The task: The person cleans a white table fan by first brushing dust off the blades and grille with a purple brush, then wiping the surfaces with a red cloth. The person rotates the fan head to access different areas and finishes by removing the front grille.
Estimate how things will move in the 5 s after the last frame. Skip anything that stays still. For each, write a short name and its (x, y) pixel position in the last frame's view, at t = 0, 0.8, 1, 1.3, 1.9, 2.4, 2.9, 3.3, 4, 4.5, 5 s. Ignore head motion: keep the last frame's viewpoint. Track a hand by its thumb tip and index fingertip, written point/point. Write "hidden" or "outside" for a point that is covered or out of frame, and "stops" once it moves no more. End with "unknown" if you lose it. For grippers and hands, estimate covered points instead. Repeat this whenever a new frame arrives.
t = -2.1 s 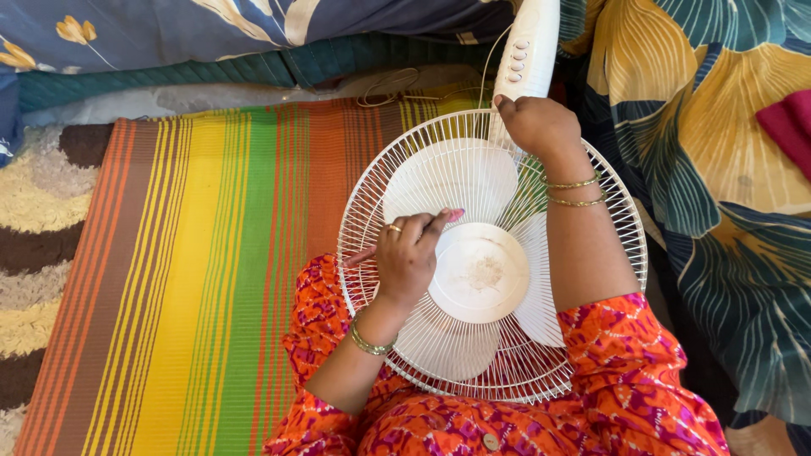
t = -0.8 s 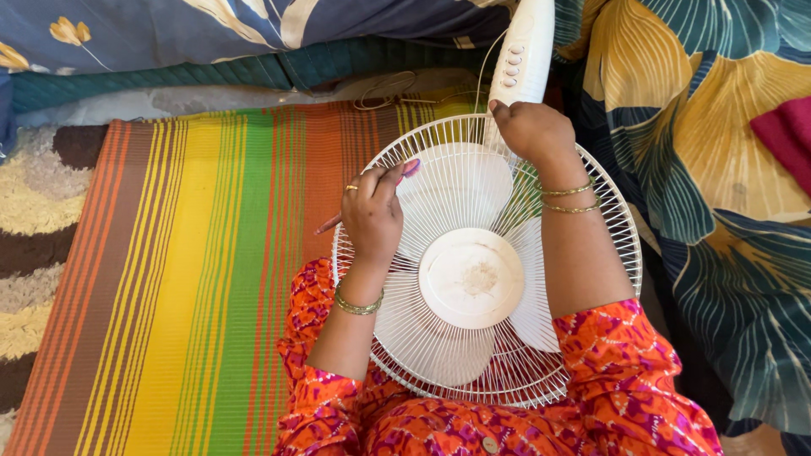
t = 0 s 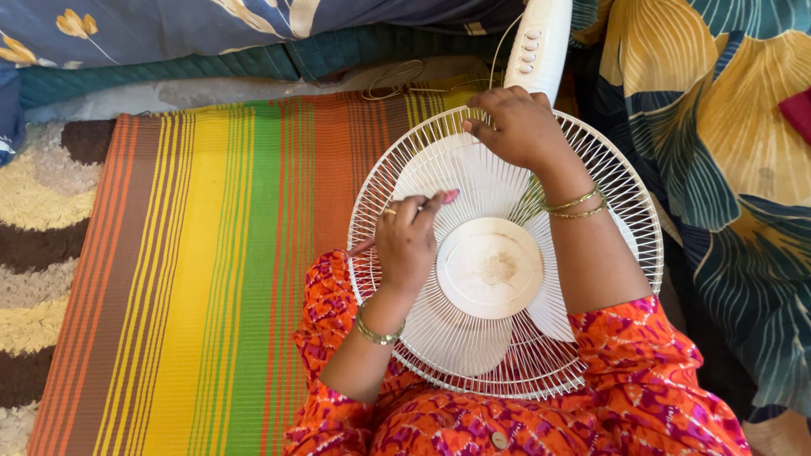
white table fan: (489, 266) (486, 270) (487, 270) (488, 270) (502, 256) (509, 258) (511, 257) (514, 249) (506, 247) (508, 252) (517, 261)
purple brush: (404, 224) (382, 197) (381, 198) (406, 245) (417, 255) (387, 261) (400, 285) (463, 271) outside outside outside
red cloth: (798, 114) (798, 114) (798, 114) (798, 114) (798, 114) (798, 114) (798, 114) (798, 114) (798, 114) outside (545, 186)
left hand: (428, 211)/(439, 194) (406, 178)/(412, 160) (403, 181)/(411, 159) (429, 232)/(441, 211) (426, 248)/(436, 224) (400, 254)/(405, 232) (400, 275)/(401, 268) (445, 265)/(450, 248) (483, 287)/(492, 259) (482, 293)/(491, 266) (493, 282)/(493, 246)
right hand: (468, 125)/(474, 104) (468, 127)/(475, 107) (470, 127)/(476, 107) (471, 127)/(477, 107) (481, 142)/(490, 100) (478, 227)/(488, 182) (457, 276)/(459, 218) (455, 300)/(466, 289) outside outside (586, 195)/(579, 198)

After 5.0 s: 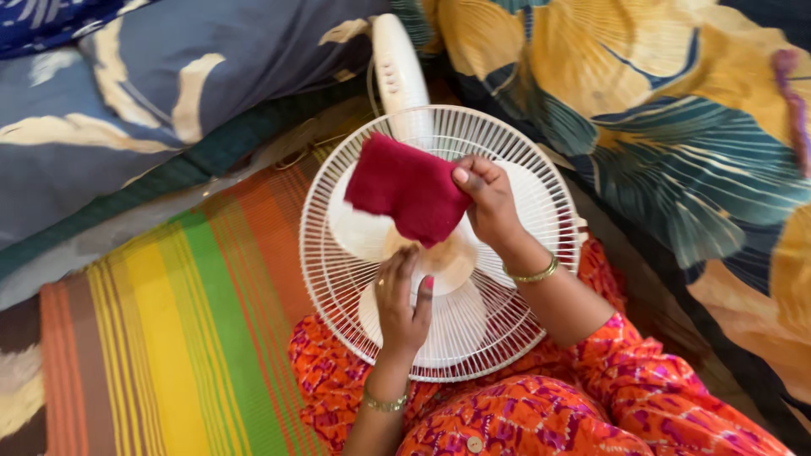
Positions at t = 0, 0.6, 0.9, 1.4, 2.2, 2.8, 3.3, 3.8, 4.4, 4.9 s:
white table fan: (431, 256) (430, 256) (430, 256) (430, 256) (430, 256) (430, 256) (430, 256) (446, 247) (461, 231) (444, 307)
red cloth: (408, 187) (422, 181) (426, 194) (439, 191) (441, 180) (433, 187) (426, 195) (467, 145) (542, 97) (595, 153)
left hand: (430, 281)/(415, 250) (403, 221)/(397, 206) (392, 227)/(389, 215) (392, 244)/(384, 235) (427, 228)/(419, 224) (419, 229)/(409, 225) (378, 244)/(383, 237) (345, 262)/(297, 260) (341, 292)/(332, 268) (304, 319)/(311, 284)
right hand: (460, 172)/(458, 177) (454, 196)/(450, 167) (448, 195)/(450, 164) (466, 177)/(463, 157) (466, 182)/(463, 157) (458, 188)/(454, 166) (455, 187)/(451, 167) (494, 136)/(501, 110) (579, 101)/(585, 100) (678, 127)/(680, 117)

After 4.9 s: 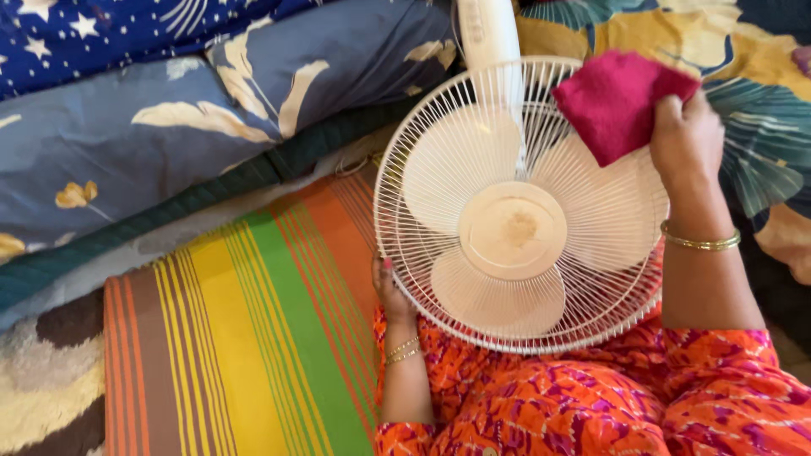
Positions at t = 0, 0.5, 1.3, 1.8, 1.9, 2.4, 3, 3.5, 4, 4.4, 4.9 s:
white table fan: (512, 229) (445, 226) (401, 217) (451, 214) (461, 202) (505, 170) (443, 159) (441, 150) (438, 142) (443, 148) (422, 155)
red cloth: (621, 103) (492, 61) (396, 108) (498, 123) (517, 113) (551, 94) (459, 75) (462, 72) (463, 70) (465, 73) (432, 70)
left hand: (384, 264)/(386, 244) (337, 286)/(347, 258) (326, 323)/(329, 308) (314, 295)/(324, 287) (321, 280)/(327, 265) (351, 240)/(354, 221) (350, 231)/(342, 231) (346, 212)/(347, 228) (340, 200)/(341, 229) (348, 213)/(342, 231) (343, 235)/(352, 251)
right hand: (669, 97)/(670, 98) (550, 37)/(565, 25) (417, 87)/(421, 82) (525, 118)/(517, 112) (544, 114)/(535, 106) (578, 94)/(571, 82) (482, 66)/(492, 67) (481, 63)/(494, 66) (485, 63)/(496, 63) (487, 62)/(500, 65) (455, 59)/(470, 56)

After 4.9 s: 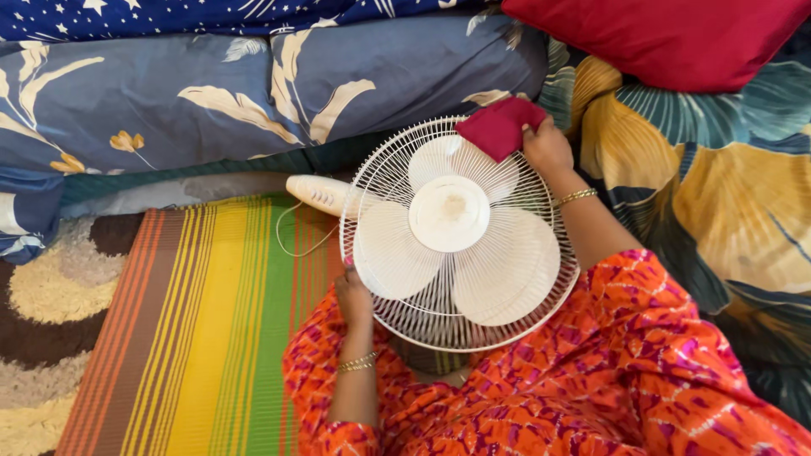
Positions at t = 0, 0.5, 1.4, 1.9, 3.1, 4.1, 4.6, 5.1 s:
white table fan: (450, 214) (444, 218) (448, 244) (454, 236) (447, 244) (452, 248) (418, 228) (416, 224)
red cloth: (499, 128) (480, 126) (505, 153) (524, 157) (442, 141) (463, 214) (519, 217) (459, 254)
left hand: (347, 262)/(355, 278) (346, 280)/(354, 291) (349, 264)/(328, 260) (453, 222)/(424, 194) (452, 245)/(419, 215) (438, 247)/(413, 218) (408, 226)/(384, 203) (413, 225)/(386, 204)
right hand: (526, 125)/(545, 125) (502, 122)/(521, 114) (530, 156)/(550, 149) (546, 161)/(557, 153) (414, 174)/(415, 128) (450, 243)/(434, 208) (517, 242)/(503, 207) (454, 276)/(434, 249)

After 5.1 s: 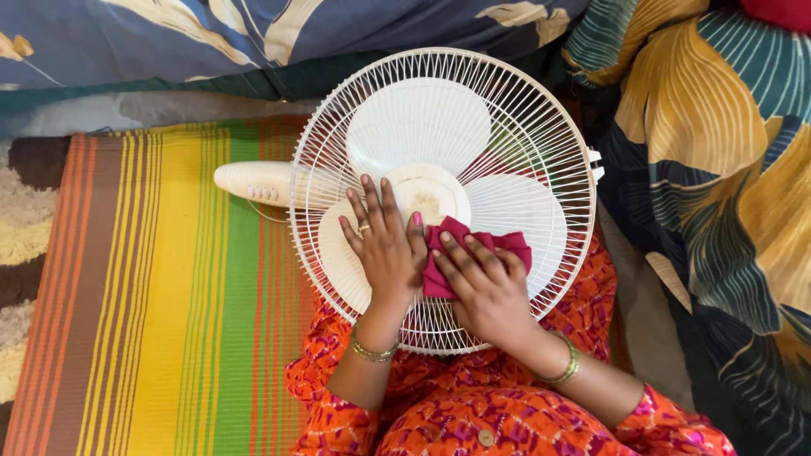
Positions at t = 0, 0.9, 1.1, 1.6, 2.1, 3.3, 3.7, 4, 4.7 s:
white table fan: (419, 212) (424, 207) (422, 205) (436, 225) (446, 235) (450, 234) (455, 207) (456, 188) (472, 178)
red cloth: (473, 260) (477, 236) (502, 209) (561, 201) (608, 38) (536, 199) (560, 127) (564, 115) (555, 101)
left hand: (415, 214)/(381, 180) (424, 227)/(402, 194) (439, 232)/(429, 195) (524, 267)/(506, 208) (534, 267)/(536, 235) (504, 248)/(500, 244) (409, 154)/(368, 126) (414, 130)/(372, 103) (482, 149)/(450, 104)
right hand: (464, 285)/(442, 253) (490, 245)/(466, 230) (530, 202)/(499, 195) (590, 188)/(567, 177) (607, 65)/(639, 24) (520, 253)/(504, 210) (529, 166)/(528, 123) (532, 154)/(533, 107) (540, 137)/(544, 93)

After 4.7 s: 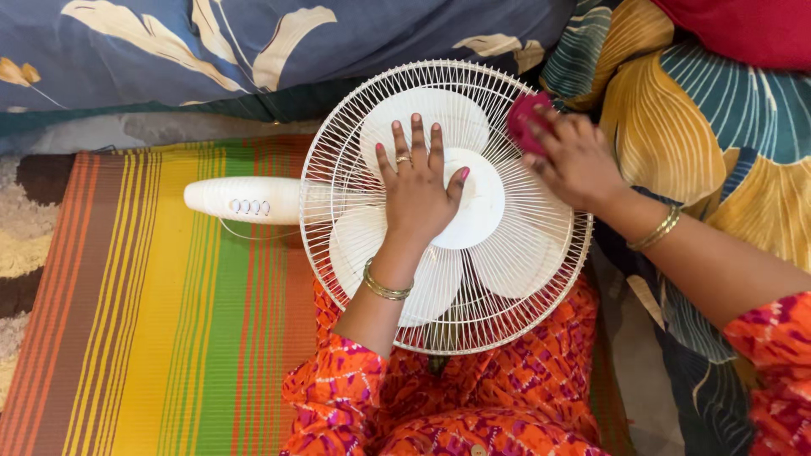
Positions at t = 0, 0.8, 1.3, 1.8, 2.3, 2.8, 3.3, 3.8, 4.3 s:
white table fan: (455, 199) (438, 206) (428, 246) (435, 259) (437, 261) stops
red cloth: (537, 125) (574, 161) (598, 281) (606, 156) (595, 171) (560, 179) (530, 203) (514, 223) (535, 155)
left hand: (464, 171)/(434, 126) (453, 190)/(427, 137) (439, 119)/(404, 86) (498, 121)/(467, 83) (504, 128)/(467, 86) (492, 142)/(471, 88) (493, 138)/(471, 86) (492, 138)/(470, 92) (515, 151)/(516, 125)
right hand: (522, 159)/(527, 117) (550, 145)/(568, 138) (552, 256)/(571, 246) (582, 136)/(591, 132) (571, 156)/(582, 147) (550, 201)/(553, 178) (504, 242)/(499, 220) (504, 233)/(506, 220) (579, 116)/(555, 107)

